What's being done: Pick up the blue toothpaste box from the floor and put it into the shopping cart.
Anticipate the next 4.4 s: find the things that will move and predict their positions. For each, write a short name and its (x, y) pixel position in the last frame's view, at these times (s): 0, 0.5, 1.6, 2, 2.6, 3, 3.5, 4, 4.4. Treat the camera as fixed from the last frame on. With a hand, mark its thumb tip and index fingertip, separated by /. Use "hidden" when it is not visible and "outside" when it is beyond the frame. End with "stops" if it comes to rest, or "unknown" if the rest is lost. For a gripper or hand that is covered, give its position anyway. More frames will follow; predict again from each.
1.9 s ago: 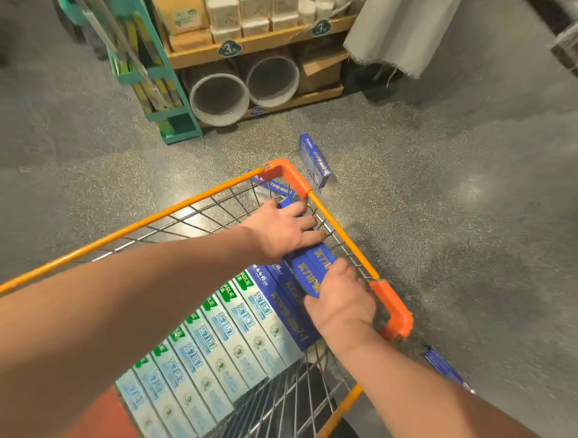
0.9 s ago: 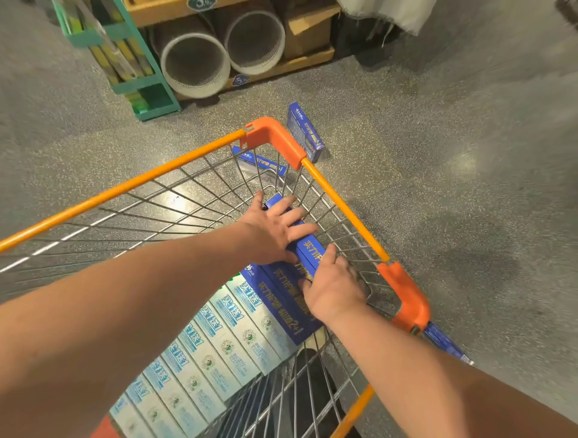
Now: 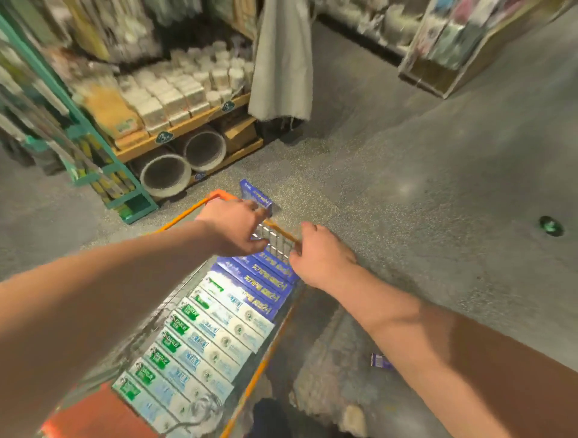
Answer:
blue and green toothpaste box: (383, 361) (383, 361) (383, 361) (425, 331) (418, 327) (410, 328) (409, 326) (410, 328) (421, 339)
blue and green toothpaste box: hidden (396, 340) (396, 340) (399, 343) (400, 342) (401, 341) (404, 338) (405, 340) (416, 343)
left hand: (271, 240)/(264, 211) (559, 322)/(536, 270) (432, 355)/(423, 336) (401, 351)/(400, 333) (400, 348)/(402, 337) (401, 348)/(403, 334) (406, 346)/(412, 324) (398, 344)/(406, 319) (414, 346)/(409, 334)
right hand: (289, 251)/(303, 230) (574, 330)/outside (460, 358)/(462, 347) (430, 348)/(432, 343) (429, 337)/(430, 325) (426, 342)/(422, 329) (419, 360)/(426, 328) (426, 358)/(426, 329) (440, 350)/(431, 336)

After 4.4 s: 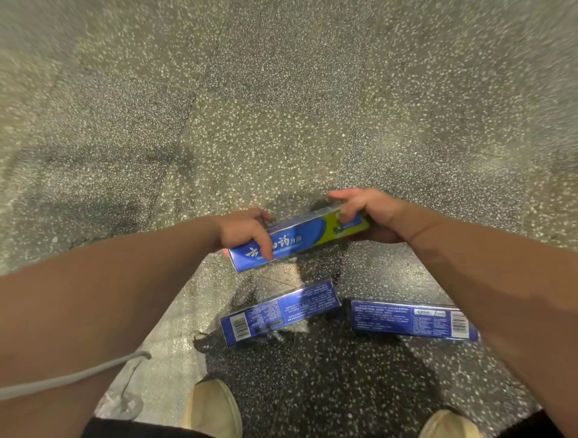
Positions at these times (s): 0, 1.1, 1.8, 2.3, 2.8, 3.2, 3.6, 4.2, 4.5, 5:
blue and green toothpaste box: (296, 226) (297, 256) hidden hidden hidden hidden hidden hidden hidden hidden
blue and green toothpaste box: (296, 238) (282, 224) hidden hidden hidden hidden hidden hidden hidden hidden
left hand: (273, 258)/(278, 228) (304, 196)/(315, 235) unknown
right hand: (340, 225)/(322, 202) (311, 147)/(312, 176) unknown

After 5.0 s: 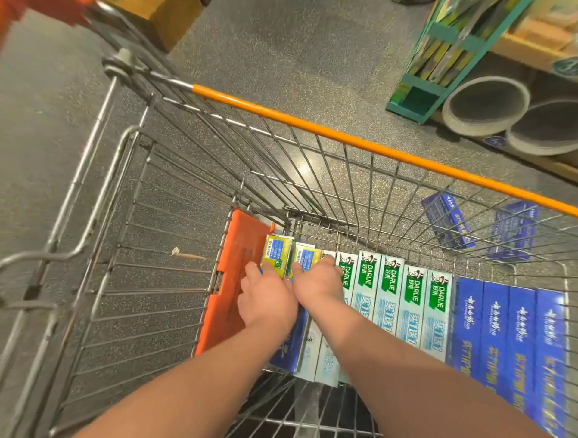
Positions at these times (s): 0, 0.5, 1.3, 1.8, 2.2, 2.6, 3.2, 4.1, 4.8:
blue and green toothpaste box: (298, 307) (294, 306) (309, 299) stops
left hand: (286, 274)/(266, 265) (287, 271)/(270, 272) outside/(444, 362) unknown
right hand: (297, 263)/(322, 263) (294, 258)/(318, 259) outside/(566, 366) unknown

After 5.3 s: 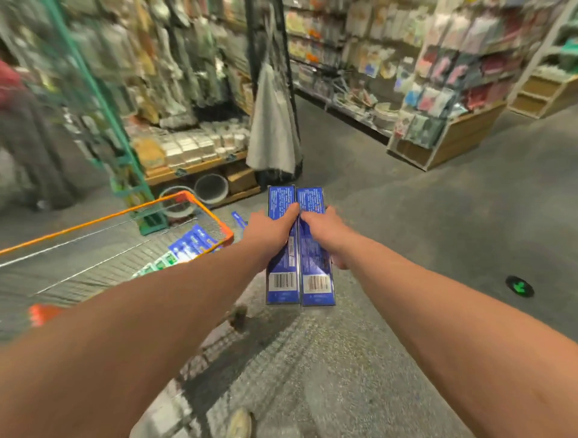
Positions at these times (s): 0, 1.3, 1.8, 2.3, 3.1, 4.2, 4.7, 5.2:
blue and green toothpaste box: (283, 245) (65, 211) (73, 262) (119, 293) (114, 297) (113, 297) (118, 294) (118, 294)
blue and green toothpaste box: (315, 246) (67, 193) (88, 248) (134, 285) (133, 288) (128, 286) (133, 284) (133, 284)
left hand: (295, 203)/(280, 221) (66, 183)/(79, 203) (102, 239)/(69, 262) (120, 288)/(119, 296) (115, 291)/(105, 301) (121, 291)/(99, 302) (115, 285)/(101, 297) (101, 216)/(86, 229)
right hand: (295, 209)/(310, 214) (70, 187)/(56, 203) (77, 247)/(90, 253) (127, 285)/(132, 287) (123, 288)/(144, 277) (123, 283)/(136, 286) (125, 281)/(143, 270) (105, 220)/(121, 207)

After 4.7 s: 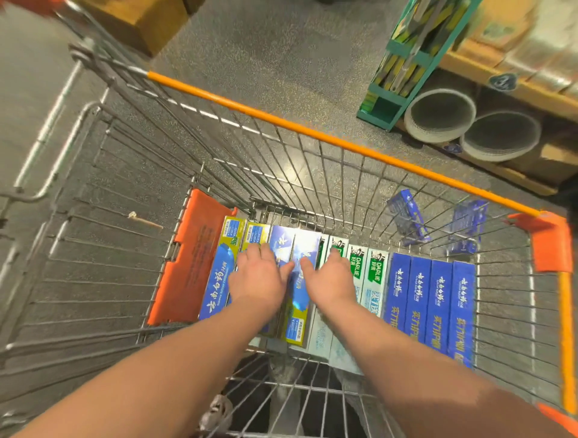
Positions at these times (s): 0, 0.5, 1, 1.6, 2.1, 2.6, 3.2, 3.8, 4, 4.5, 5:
dark blue toothpaste box: (408, 217) (408, 217) (408, 217) (408, 217) (408, 217) (408, 217) (408, 217) (408, 211) (400, 212) (426, 218) (440, 220)
dark blue toothpaste box: (468, 227) (468, 227) (468, 227) (468, 227) (468, 227) (468, 227) (468, 227) (470, 229) (465, 232) (449, 226) (446, 225)
left hand: (290, 261)/(264, 249) (438, 319)/(346, 231) unknown
right hand: (304, 258)/(333, 251) (420, 308)/(466, 238) unknown

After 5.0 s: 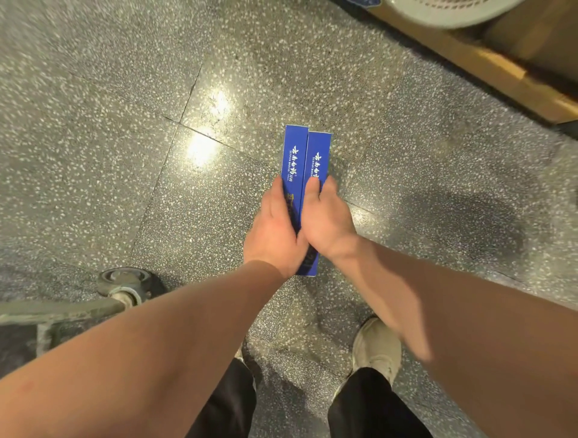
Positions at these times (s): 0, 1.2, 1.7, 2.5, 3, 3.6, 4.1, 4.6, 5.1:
dark blue toothpaste box: (292, 194) (287, 215) hidden hidden hidden hidden hidden hidden hidden
dark blue toothpaste box: (314, 200) (311, 214) hidden hidden hidden hidden hidden hidden hidden
left hand: (311, 220)/(275, 176) (269, 226)/(314, 157) unknown
right hand: (313, 176)/(315, 183) (289, 259)/(327, 203) unknown

